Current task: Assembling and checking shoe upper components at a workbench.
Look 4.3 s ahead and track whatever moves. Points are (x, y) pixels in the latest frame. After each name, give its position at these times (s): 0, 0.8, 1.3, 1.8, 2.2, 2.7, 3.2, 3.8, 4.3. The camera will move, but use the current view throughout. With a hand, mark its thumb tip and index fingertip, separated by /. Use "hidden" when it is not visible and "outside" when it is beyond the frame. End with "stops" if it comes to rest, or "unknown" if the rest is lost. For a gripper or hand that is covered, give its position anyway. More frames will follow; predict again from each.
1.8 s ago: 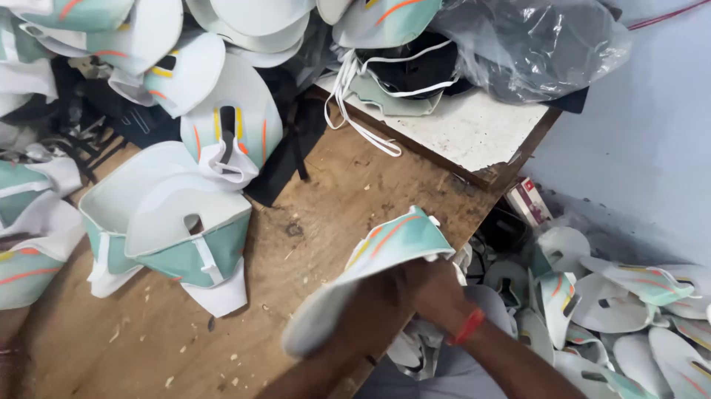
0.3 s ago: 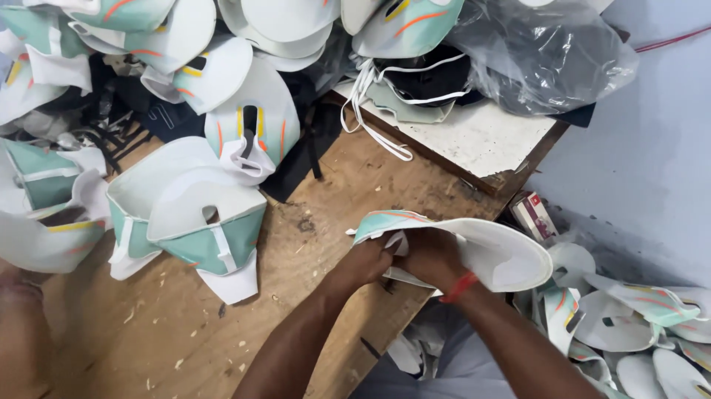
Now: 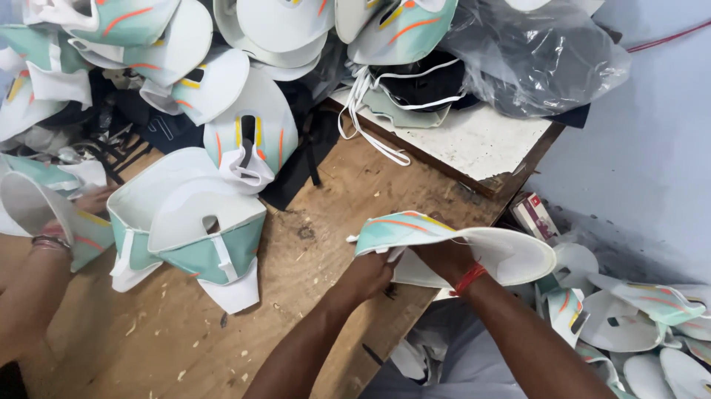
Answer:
white and mint shoe upper: (450, 244) (448, 248) (432, 253) (621, 254) hidden hidden hidden hidden hidden
white and mint shoe upper: (250, 129) (250, 129) (250, 129) (250, 129) (246, 131) (397, 283) (422, 319) (418, 320) (359, 248)
left hand: (394, 260)/(404, 236) (428, 314)/(413, 261) (405, 315)/(420, 291) (477, 199)/(483, 182) (263, 145)/(252, 130) (362, 275)/(360, 274) (410, 276)/(401, 238) (367, 214)/(381, 196) (392, 264)/(398, 247)
right hand: (408, 252)/(411, 230) (408, 257)/(398, 254) (405, 280)/(395, 257) (378, 325)/(367, 309) (375, 314)/(369, 295) (419, 284)/(415, 261) (480, 317)/(456, 285) (458, 294)/(429, 272) (427, 263)/(437, 256)

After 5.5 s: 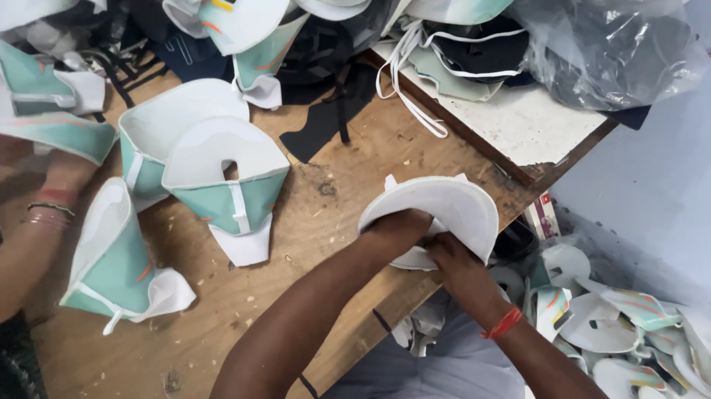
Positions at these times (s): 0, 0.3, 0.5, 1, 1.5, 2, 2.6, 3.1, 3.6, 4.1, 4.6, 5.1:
white and mint shoe upper: (431, 216) (436, 208) (425, 237) (453, 194) (466, 203) (436, 191) (464, 195) (463, 244) (485, 244) (452, 214) (445, 226) (456, 233)
left hand: (424, 221)/(429, 206) (416, 229)/(421, 220) (417, 243)/(422, 219) (417, 221)/(418, 202) (429, 222)/(427, 208) (444, 248)/(434, 222) (446, 256)/(439, 234) (466, 255)/(460, 220) (489, 245)/(489, 227) (439, 233)/(441, 235) (437, 225)/(436, 221) (445, 217)/(444, 210)
right hand: (439, 269)/(426, 249) (437, 272)/(423, 252) (430, 266)/(425, 235) (446, 215)/(447, 208) (443, 226)/(446, 194) (402, 206)/(406, 204) (428, 225)/(441, 220) (443, 246)/(441, 225) (452, 246)/(446, 225) (454, 261)/(451, 229) (452, 249)/(446, 225) (456, 243)/(454, 223)

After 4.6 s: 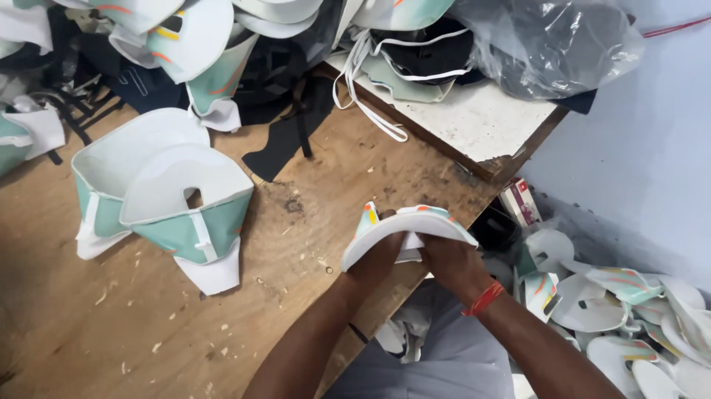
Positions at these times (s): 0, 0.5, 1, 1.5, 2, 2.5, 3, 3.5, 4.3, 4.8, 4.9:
white and mint shoe upper: (407, 231) (414, 241) (422, 240) (425, 244) (364, 232) (369, 237) (372, 237) (376, 244) (435, 229) stops
left hand: (406, 229)/(406, 225) (409, 221)/(409, 215) (450, 251)/(453, 231) (442, 291)/(464, 246) (379, 229)/(377, 214) (383, 238)/(393, 216) (383, 250)/(394, 219) (406, 302)/(398, 284) (407, 255)/(396, 212) (395, 239)/(392, 218) (390, 233)/(393, 219)
right hand: (423, 251)/(416, 228) (427, 245)/(423, 225) (433, 247)/(428, 218) (410, 257)/(401, 233) (394, 264)/(392, 227) (419, 252)/(410, 235) (402, 293)/(397, 250) (395, 277)/(385, 257) (411, 245)/(398, 235) (411, 235)/(401, 214) (410, 233)/(402, 213)

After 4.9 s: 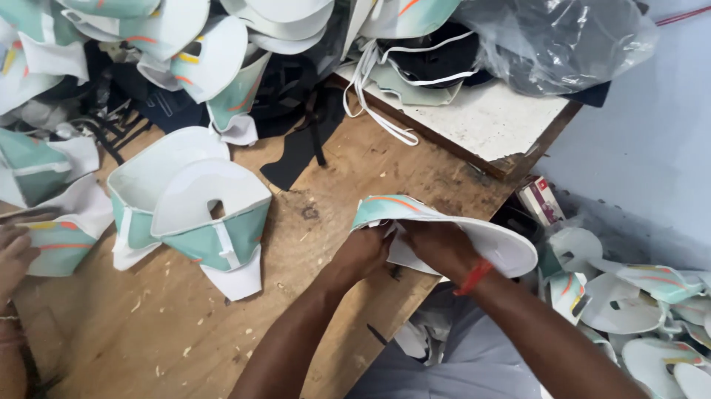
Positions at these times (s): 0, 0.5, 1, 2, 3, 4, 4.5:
white and mint shoe upper: (442, 228) (441, 226) (435, 229) (411, 245) (594, 303) stops
white and mint shoe upper: (212, 223) (212, 223) (212, 223) (212, 223) (212, 223) (431, 307) (438, 320)
left hand: (393, 237)/(397, 222) (387, 229)/(394, 213) (384, 262)/(396, 234) (416, 320)/(402, 287) (203, 193)/(142, 201) (348, 305)/(359, 285) (427, 288)/(395, 219)
right hand: (412, 236)/(404, 217) (387, 231)/(393, 207) (402, 222)/(397, 213) (383, 262)/(377, 241) (360, 332)/(354, 323) (463, 263)/(446, 235) (476, 309)/(442, 274)

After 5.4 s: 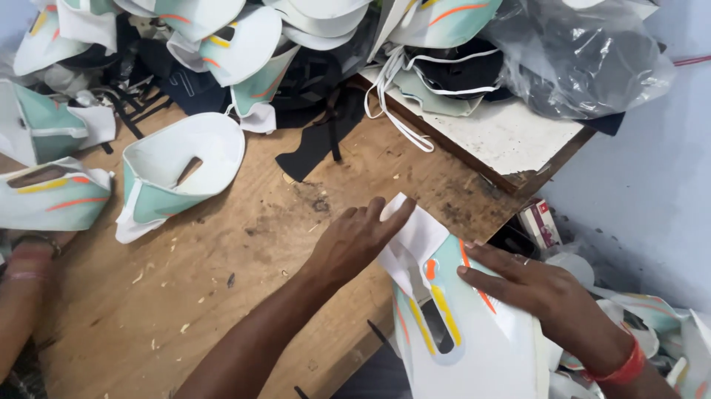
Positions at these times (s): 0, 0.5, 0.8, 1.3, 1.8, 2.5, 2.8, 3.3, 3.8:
white and mint shoe upper: (461, 316) (406, 235) (390, 236) (397, 216) (405, 219) (392, 216) (421, 211) (404, 230) (439, 191)
left hand: (376, 230)/(404, 201) (347, 173)/(349, 177) (403, 265)/(406, 246) (403, 222)/(409, 217) (404, 222)/(412, 210) (403, 243)/(402, 217) (400, 262)/(398, 225) (432, 259)/(416, 229) (424, 255)/(417, 230)
right hand: (513, 295)/(464, 271) (468, 232)/(458, 223) (450, 230)/(430, 226) (412, 246)/(411, 237) (410, 259)/(405, 240) (392, 249)/(386, 228) (435, 230)/(429, 215) (402, 237)/(411, 231) (404, 218)/(410, 206)

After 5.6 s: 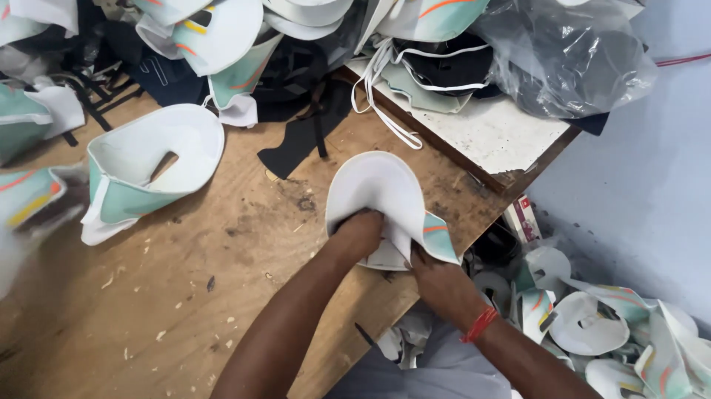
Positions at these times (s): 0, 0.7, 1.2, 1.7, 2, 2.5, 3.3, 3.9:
white and mint shoe upper: (384, 208) (398, 224) (401, 211) (418, 259) (424, 252) (420, 230) (361, 242) (365, 235)
left hand: (380, 222)/(387, 217) (390, 258)/(397, 238) (404, 231)/(405, 216) (438, 254)/(436, 241) (445, 255)/(450, 233) (415, 245)/(420, 230) (377, 243)/(381, 219) (385, 247)/(392, 219)
right hand: (417, 273)/(414, 246) (416, 262)/(405, 235) (419, 259)/(413, 231) (433, 253)/(422, 222) (426, 251)/(423, 228) (392, 266)/(400, 223) (397, 255)/(387, 232) (415, 261)/(405, 240)

